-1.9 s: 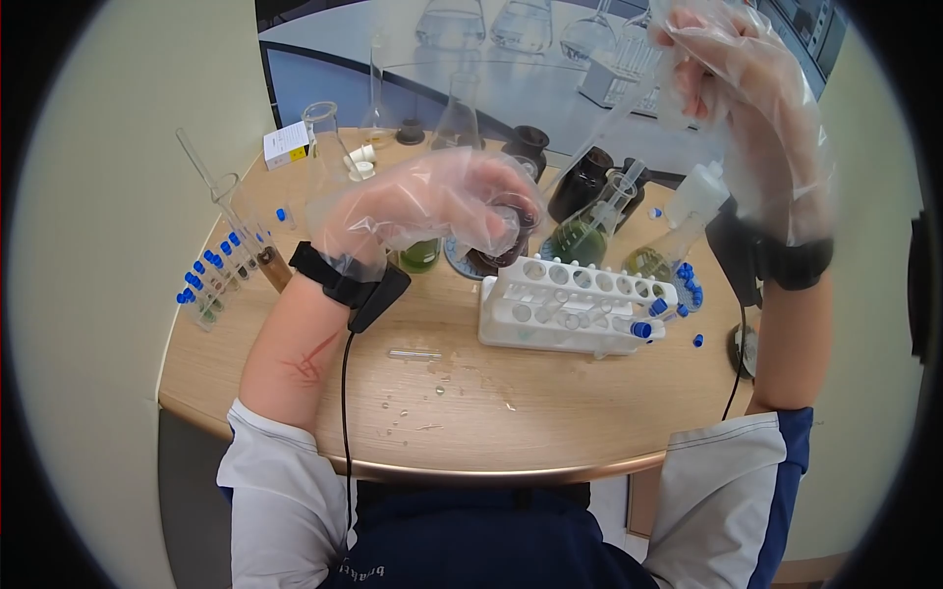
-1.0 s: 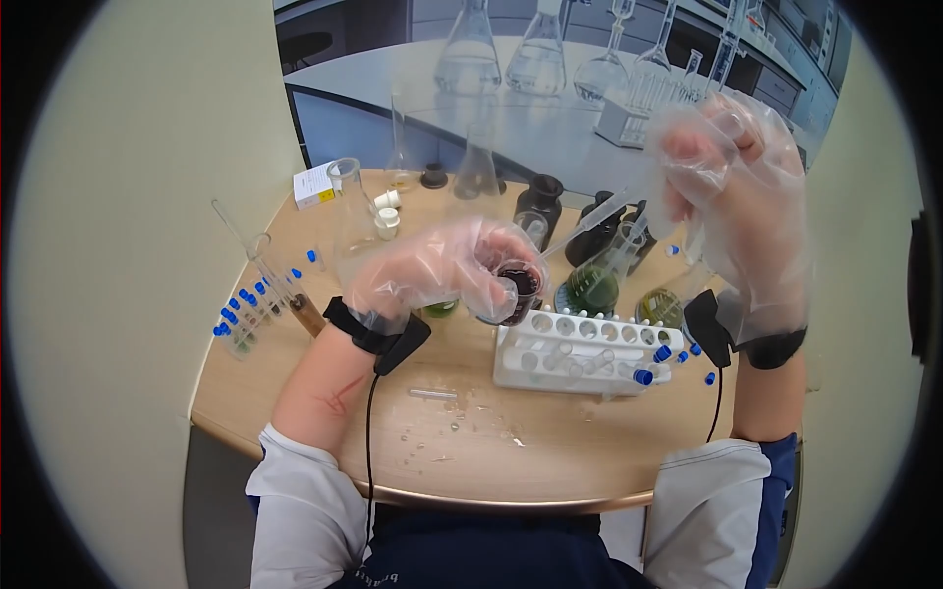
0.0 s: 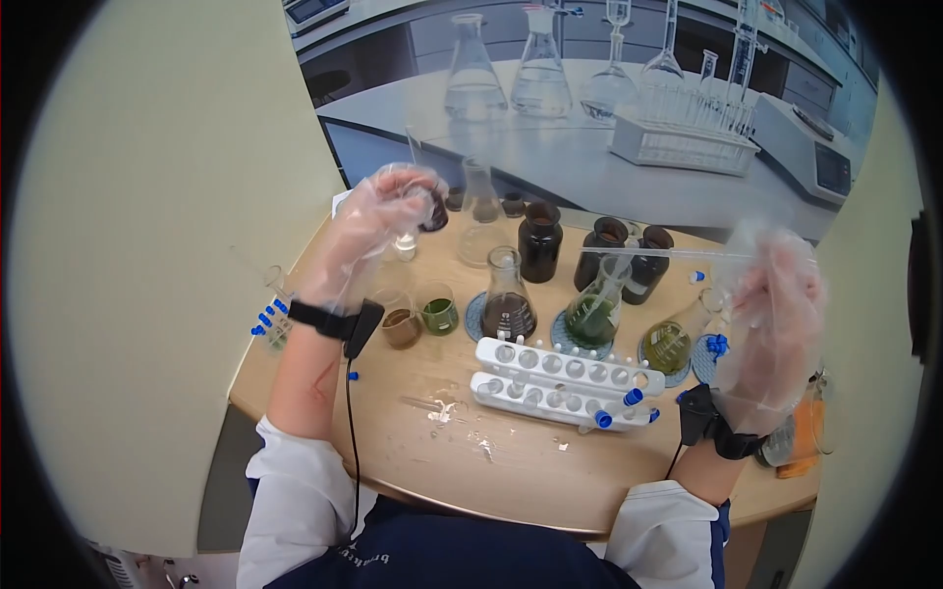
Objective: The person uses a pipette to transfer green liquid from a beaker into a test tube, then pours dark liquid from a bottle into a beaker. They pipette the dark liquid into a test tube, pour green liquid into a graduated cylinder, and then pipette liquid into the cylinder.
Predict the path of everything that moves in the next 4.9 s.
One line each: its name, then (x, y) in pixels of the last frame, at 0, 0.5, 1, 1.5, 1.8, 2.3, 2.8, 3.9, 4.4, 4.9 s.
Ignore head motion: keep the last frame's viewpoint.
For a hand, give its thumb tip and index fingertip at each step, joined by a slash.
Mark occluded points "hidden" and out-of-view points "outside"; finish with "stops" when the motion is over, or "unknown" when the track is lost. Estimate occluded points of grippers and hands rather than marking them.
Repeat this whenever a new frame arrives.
small glass beaker of dark liquid: (427, 209) (447, 157) (437, 157) (427, 156) (431, 160) (438, 164) (431, 169) (444, 159) (452, 158) (455, 157)
clear plastic pipette: (685, 253) (697, 257) (684, 258) (679, 260) (676, 261) (675, 261) (666, 262) stops
left hand: (424, 201)/(430, 179) (448, 148)/(445, 142) (436, 145)/(434, 140) (430, 139)/(417, 136) (435, 141)/(417, 139) (448, 143)/(425, 141) (442, 150)/(423, 137) (467, 175)/(449, 154) (469, 176)/(451, 153) (454, 170)/(448, 156)
right hand: (777, 245)/(760, 243) (785, 253)/(770, 244) (769, 249)/(761, 233) (761, 246)/(747, 244) (760, 242)/(748, 243) (756, 239)/(744, 241) stops

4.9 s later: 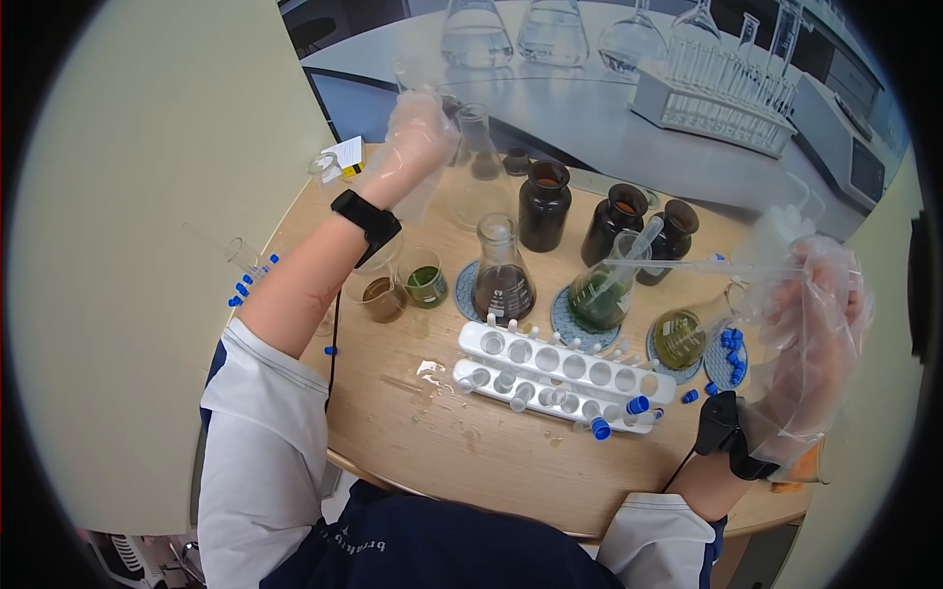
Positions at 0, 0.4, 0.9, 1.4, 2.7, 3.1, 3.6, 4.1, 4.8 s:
small glass beaker of dark liquid: (448, 106) (449, 108) (449, 111) (450, 111) (381, 204) (378, 242) (345, 294) (346, 303) (362, 312)
clear plastic pipette: (706, 265) (704, 266) (701, 269) (702, 271) (725, 230) (668, 185) (625, 194) (648, 174) (379, 286)
left hand: (445, 121)/(439, 104) (450, 120)/(437, 104) (446, 121)/(436, 109) (440, 118)/(440, 99) (340, 178)/(416, 154) (345, 211)/(415, 195) (315, 280)/(372, 277) (308, 297)/(382, 279) (322, 300)/(399, 306)
right hand: (816, 251)/(796, 251) (817, 251)/(793, 253) (809, 254)/(789, 254) (811, 256)/(789, 254) (820, 254)/(810, 234) (667, 140)/(674, 157) (620, 172)/(634, 185) (672, 134)/(682, 141) (395, 246)/(423, 226)

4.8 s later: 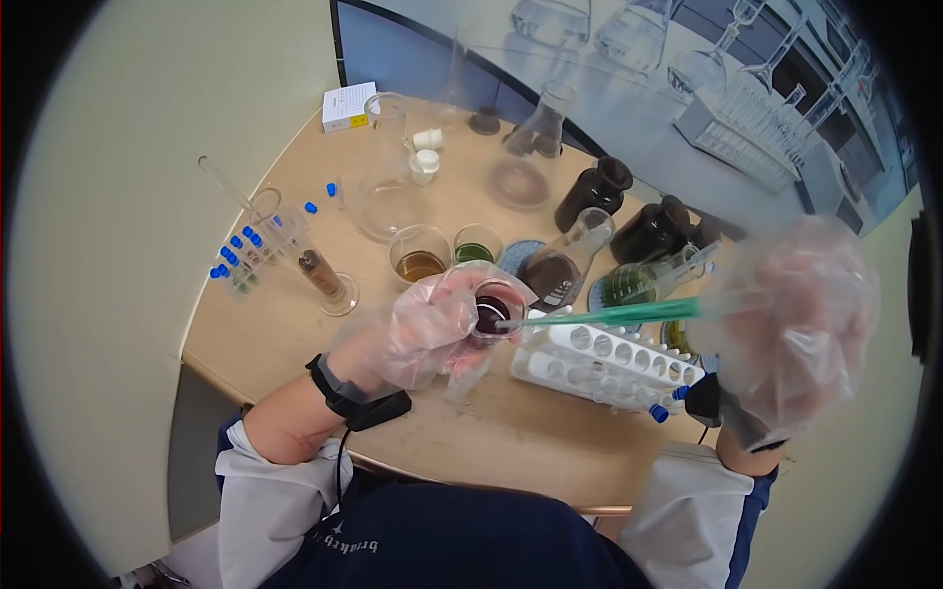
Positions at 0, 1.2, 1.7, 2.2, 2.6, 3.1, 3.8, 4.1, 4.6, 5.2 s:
small glass beaker of dark liquid: (495, 312) (478, 303) (463, 299) (469, 301) (471, 302) (473, 302) (480, 313) (480, 314) (479, 317) (442, 297)
clear plastic pipette: (656, 311) (749, 197) (685, 209) (684, 213) (691, 216) (736, 191) (653, 304) (612, 307) (629, 315) (668, 237)
left hand: (469, 302)/(517, 302) (453, 284)/(511, 285) (426, 286)/(499, 275) (434, 286)/(505, 276) (436, 283)/(504, 279) (441, 279)/(506, 281) (457, 290)/(514, 299) (454, 299)/(512, 299) (452, 298)/(514, 302) (398, 263)/(482, 272)
right hand: (756, 297)/(727, 266) (795, 175)/(790, 183) (690, 193)/(696, 202) (690, 191)/(700, 204) (704, 190)/(713, 202) (780, 176)/(777, 172) (792, 309)/(765, 246) (754, 321)/(748, 277) (777, 295)/(766, 273) (830, 241)/(800, 198)

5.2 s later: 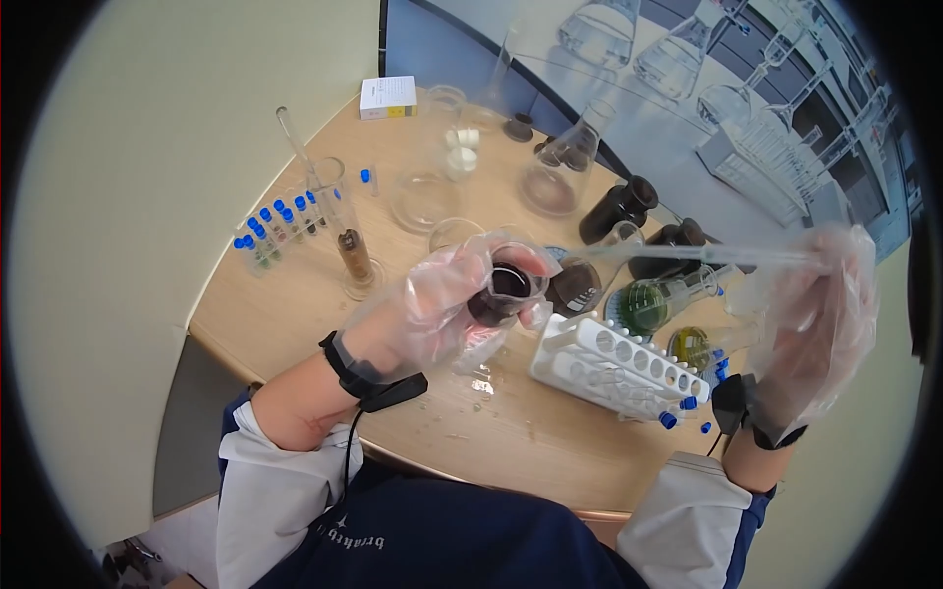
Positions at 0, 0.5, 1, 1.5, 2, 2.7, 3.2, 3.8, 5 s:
small glass beaker of dark liquid: (505, 287) (472, 267) (447, 254) (422, 246) (431, 250) (452, 273) (456, 264) (440, 244) (477, 242)
clear plastic pipette: (704, 253) (768, 244) (747, 241) (727, 238) (709, 236) (787, 194) (645, 162) (612, 146) (774, 233)
left hand: (476, 249)/(538, 268) (455, 239)/(496, 240) (399, 242)/(480, 226) (349, 228)/(462, 224) (380, 229)/(464, 229) (404, 255)/(485, 273) (399, 238)/(495, 249) (378, 209)/(485, 221) (437, 229)/(494, 212)
right hand: (835, 268)/(813, 231) (811, 240)/(806, 236) (720, 220)/(729, 235) (708, 223)/(718, 235) (721, 220)/(729, 235) (855, 220)/(859, 196) (747, 165)/(749, 113) (741, 60)/(719, 46) (816, 218)/(810, 217)

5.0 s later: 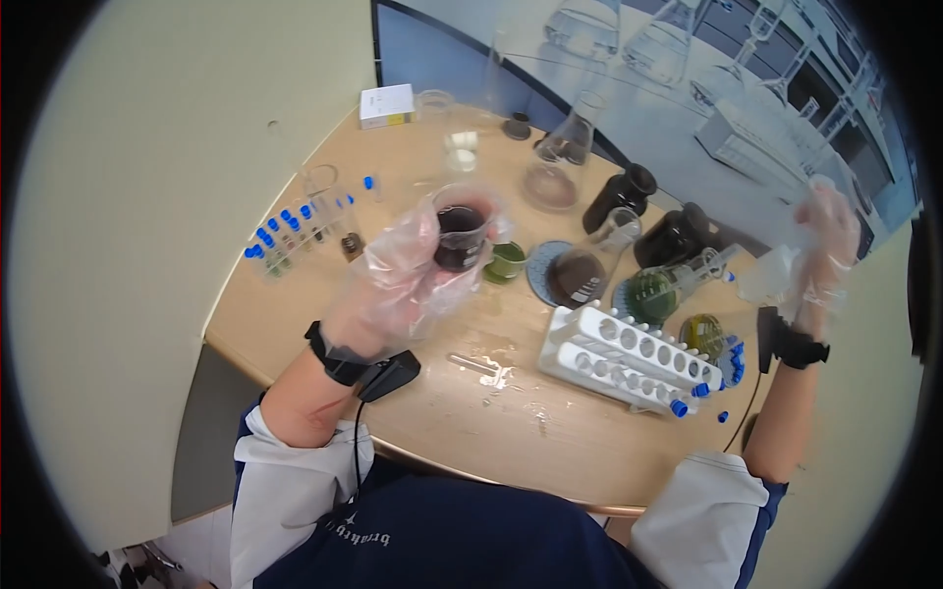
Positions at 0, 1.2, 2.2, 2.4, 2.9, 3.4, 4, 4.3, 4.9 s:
small glass beaker of dark liquid: (460, 231) (466, 239) (487, 261) (492, 268) (491, 272) (492, 272) (487, 271) stops
clear plastic pipette: (774, 208) (698, 215) (789, 180) (770, 185) (635, 237) (641, 250) (645, 231) (637, 228) (654, 216)
left hand: (419, 220)/(477, 203) (430, 224)/(489, 211) (446, 236)/(514, 240) (460, 248)/(521, 249) (460, 268)/(517, 251) (457, 267)/(519, 251) (452, 262)/(514, 247) (448, 260)/(512, 243) (474, 283)/(509, 242)
right hand: (815, 188)/(809, 188) (710, 200)/(714, 210) (857, 182)/(850, 169) (881, 242)/(873, 183) (743, 209)/(741, 208) (770, 250)/(774, 185) (783, 205)/(768, 180) (776, 163)/(766, 161) (800, 225)/(787, 208)

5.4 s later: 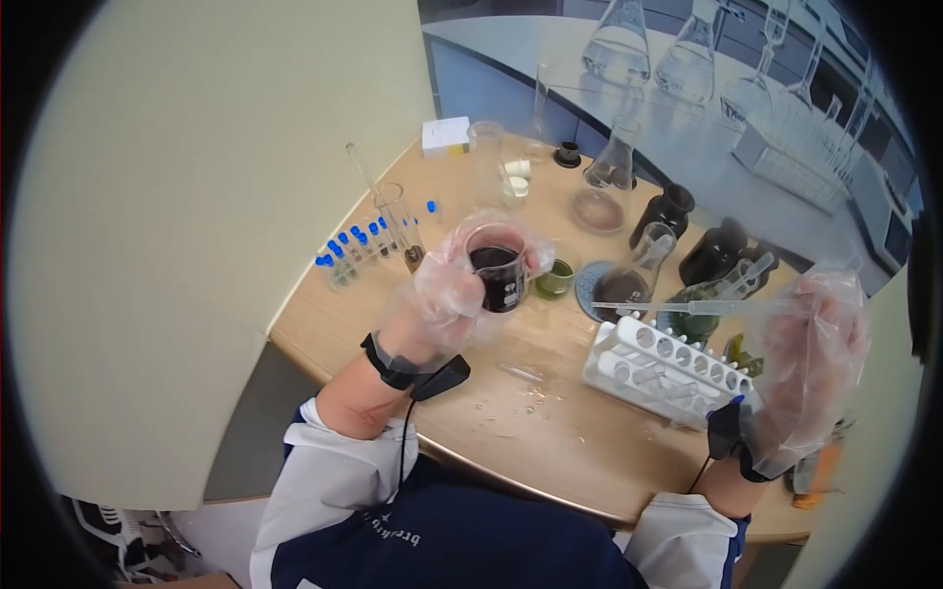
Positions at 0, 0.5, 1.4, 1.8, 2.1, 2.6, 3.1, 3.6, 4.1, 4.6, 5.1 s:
small glass beaker of dark liquid: (497, 269) (425, 300) (373, 317) (355, 300) (370, 301) (389, 286) (391, 274) stops
clear plastic pipette: (710, 308) (741, 327) (749, 298) (748, 298) (743, 294) (721, 277) (724, 268) (724, 269) (733, 320) (489, 317) (311, 305)
left hand: (474, 287)/(520, 237) (389, 328)/(433, 268) (360, 342)/(369, 277) (352, 317)/(344, 271) (373, 314)/(368, 286) (389, 302)/(390, 274) (389, 289)/(396, 261) (377, 281)/(387, 248) (350, 297)/(346, 288) (448, 437)/(455, 402) (294, 322)/(289, 316)
right hand: (814, 308)/(805, 293) (825, 357)/(818, 346) (784, 358)/(781, 346) (778, 355)/(776, 343) (771, 355)/(771, 345) (767, 358)/(768, 347) (763, 360)/(766, 348) (760, 364)/(764, 350) (766, 363)/(773, 342) (445, 456)/(413, 440) (347, 189)/(371, 167)

